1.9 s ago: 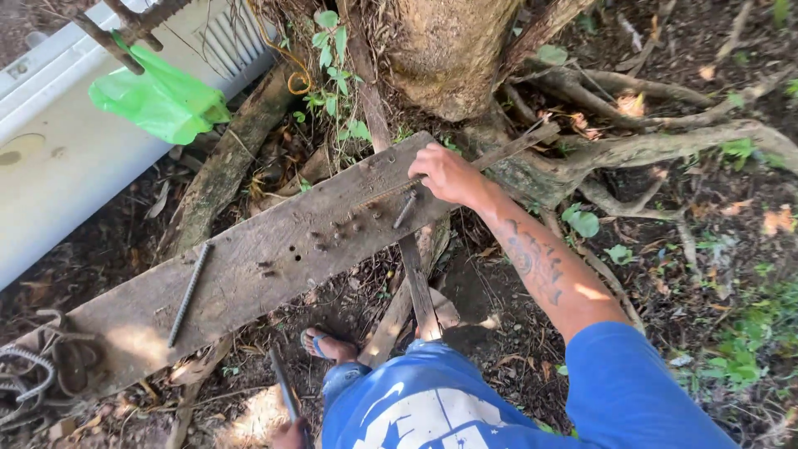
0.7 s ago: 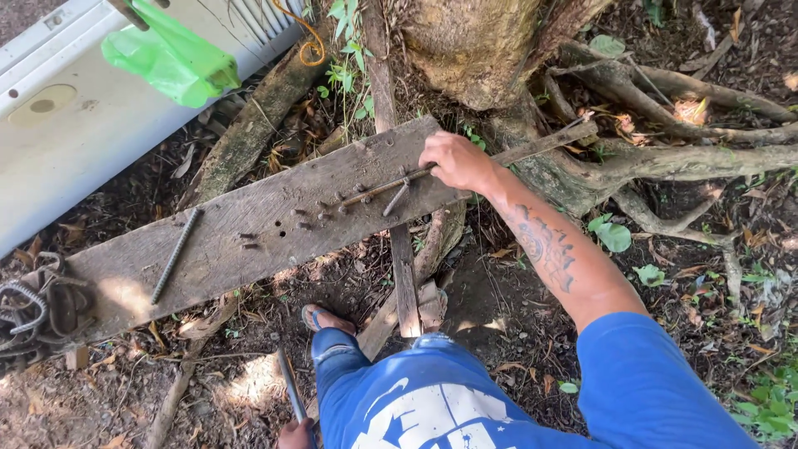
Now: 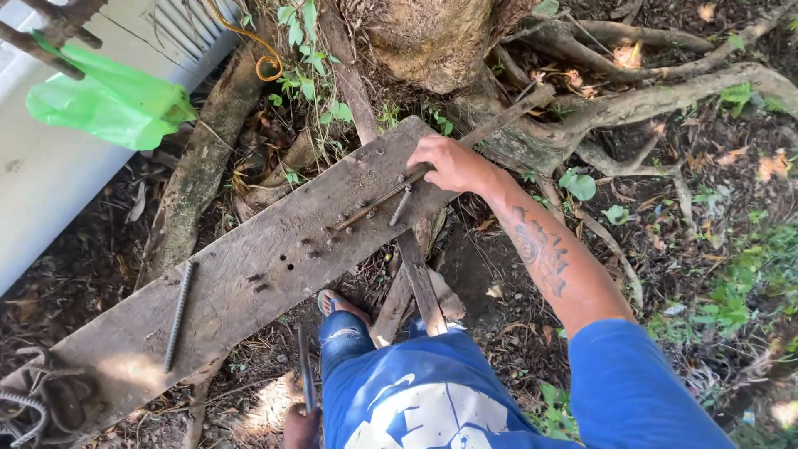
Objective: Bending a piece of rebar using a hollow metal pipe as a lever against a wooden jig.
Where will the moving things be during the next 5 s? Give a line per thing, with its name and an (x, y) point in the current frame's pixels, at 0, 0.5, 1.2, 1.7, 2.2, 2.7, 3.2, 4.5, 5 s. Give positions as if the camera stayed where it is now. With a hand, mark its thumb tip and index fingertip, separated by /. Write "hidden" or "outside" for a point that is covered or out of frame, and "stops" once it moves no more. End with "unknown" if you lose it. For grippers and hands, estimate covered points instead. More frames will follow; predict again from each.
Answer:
shiny hollow metal pipe: (307, 382) (302, 384) (315, 425) (511, 122) (564, 190) (553, 153) (538, 124) (518, 133) (532, 115)
short thin rusty rebar piece: (379, 202) (395, 201) (454, 223) (454, 223) (409, 200) (405, 206) (405, 209) (405, 202) (410, 203)
left hand: (318, 408)/(306, 408) (331, 403)/(315, 407) (400, 429)/outside (431, 256)/(428, 239) (380, 204)/(380, 192) (378, 205)/(375, 198) (381, 207)/(379, 195) stops
right hand: (429, 178)/(414, 169) (413, 190)/(408, 180) (432, 222)/(430, 216) (504, 211)/(507, 206) (557, 203)/(563, 196) (543, 166)/(551, 155) (532, 136)/(538, 129) (514, 143)/(510, 132) (529, 126)/(525, 119)

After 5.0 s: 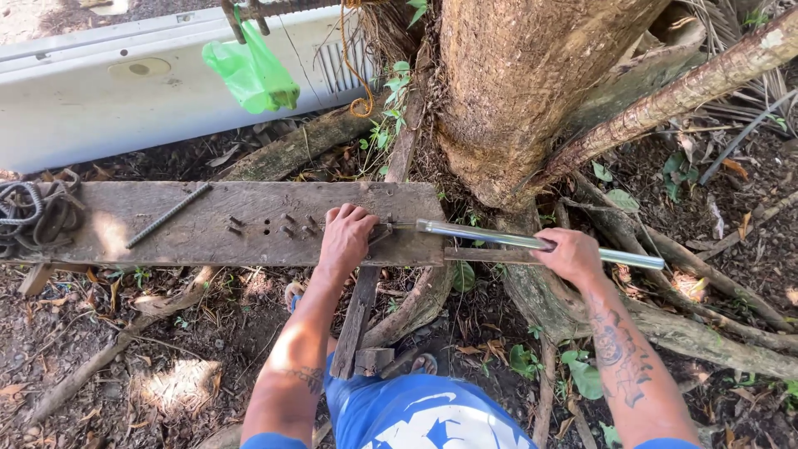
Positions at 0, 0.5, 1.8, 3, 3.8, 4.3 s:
shiny hollow metal pipe: (540, 244) (544, 247) (530, 245) (527, 249) stops
right hand: (533, 252)/(533, 245) (539, 254)/(540, 246) (526, 253)/(526, 242) (522, 258)/(521, 246) stops

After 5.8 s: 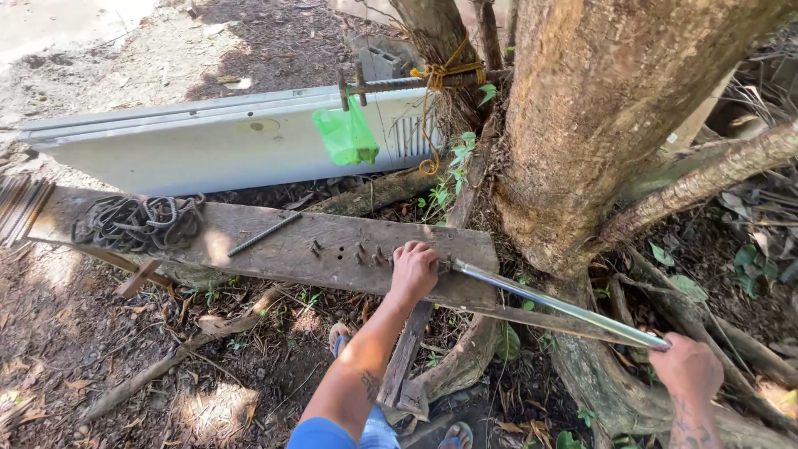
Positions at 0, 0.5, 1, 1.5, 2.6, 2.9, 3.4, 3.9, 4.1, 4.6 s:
shiny hollow metal pipe: (564, 307) (532, 304) (517, 299) (504, 330) (484, 378) (491, 388) (490, 378) (480, 370) stops
short thin rusty rebar piece: (441, 262) (401, 261) stops
left hand: (433, 260)/(438, 253) (581, 334)/(594, 319) (586, 334)/(590, 327) (566, 384)/(572, 382) outside outside outside/(515, 439) outside/(524, 439) stops
right hand: (651, 347)/(658, 349) (623, 345)/(630, 338) (615, 344)/(619, 341) (610, 416)/(611, 413) outside outside outside outside outside outside

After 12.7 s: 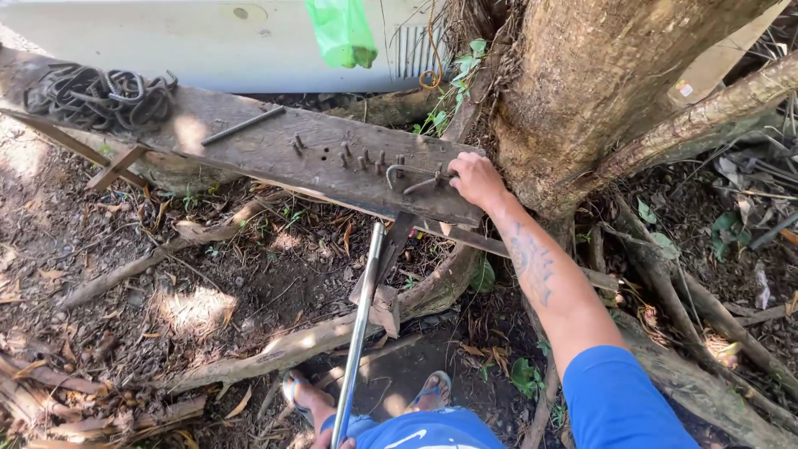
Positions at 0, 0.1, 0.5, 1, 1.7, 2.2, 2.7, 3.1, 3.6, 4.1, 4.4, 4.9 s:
shiny hollow metal pipe: hidden hidden (353, 343) (398, 324) (541, 288) (559, 286) (590, 252) (579, 236) (565, 245) (544, 237) (534, 229) (530, 241)
short thin rusty rebar piece: (419, 171) (416, 169) (420, 171) (429, 169) (431, 168) (434, 174) (435, 176) (431, 173) (431, 173) (420, 169) stops
right hand: (449, 182)/(452, 172) (447, 181)/(449, 174) (454, 183)/(454, 175) (455, 238)/(452, 237) (530, 298)/(539, 293) (546, 291)/(553, 280) (571, 255)/(575, 242) (557, 244)/(562, 226) (589, 272)/(599, 267) (620, 295)/(636, 296) (625, 285)/(625, 285) (623, 312)/(626, 311)

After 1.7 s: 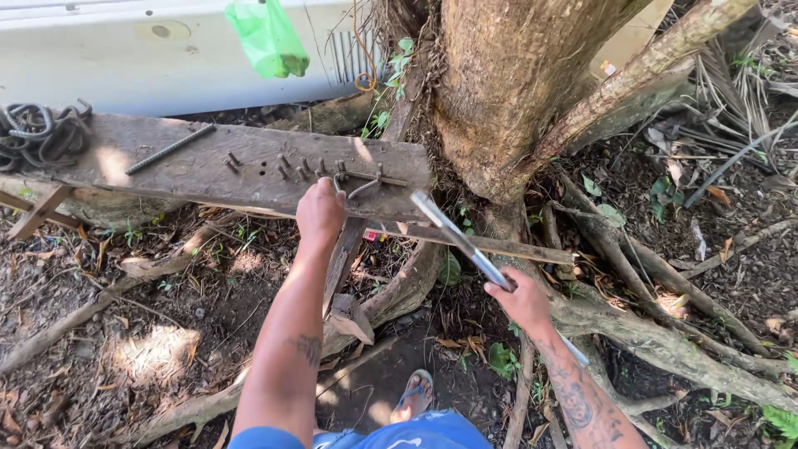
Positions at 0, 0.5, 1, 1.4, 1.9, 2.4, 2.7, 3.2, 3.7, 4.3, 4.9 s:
shiny hollow metal pipe: (496, 277) (513, 272) (535, 234) (524, 221) (513, 231) (494, 226) (482, 221) (478, 233) (429, 284) (436, 287) (445, 299)
left hand: (342, 192)/(329, 183) (345, 189)/(336, 184) (342, 190)/(339, 187) (343, 190)/(341, 186) (346, 192)/(341, 183) (444, 223)/(444, 218) (564, 270)/(569, 249) (556, 288)/(558, 275) (463, 372)/(470, 364) (466, 376)/(474, 366) (472, 389)/(480, 377)
right hand: (487, 289)/(496, 282) (501, 279)/(507, 267) (518, 240)/(520, 227) (504, 232)/(506, 214) (539, 254)/(548, 247) (571, 270)/(585, 269) (574, 260)/(574, 261) (573, 287)/(575, 286) (475, 384)/(484, 389) (472, 387)/(489, 384) (480, 402)/(495, 401)

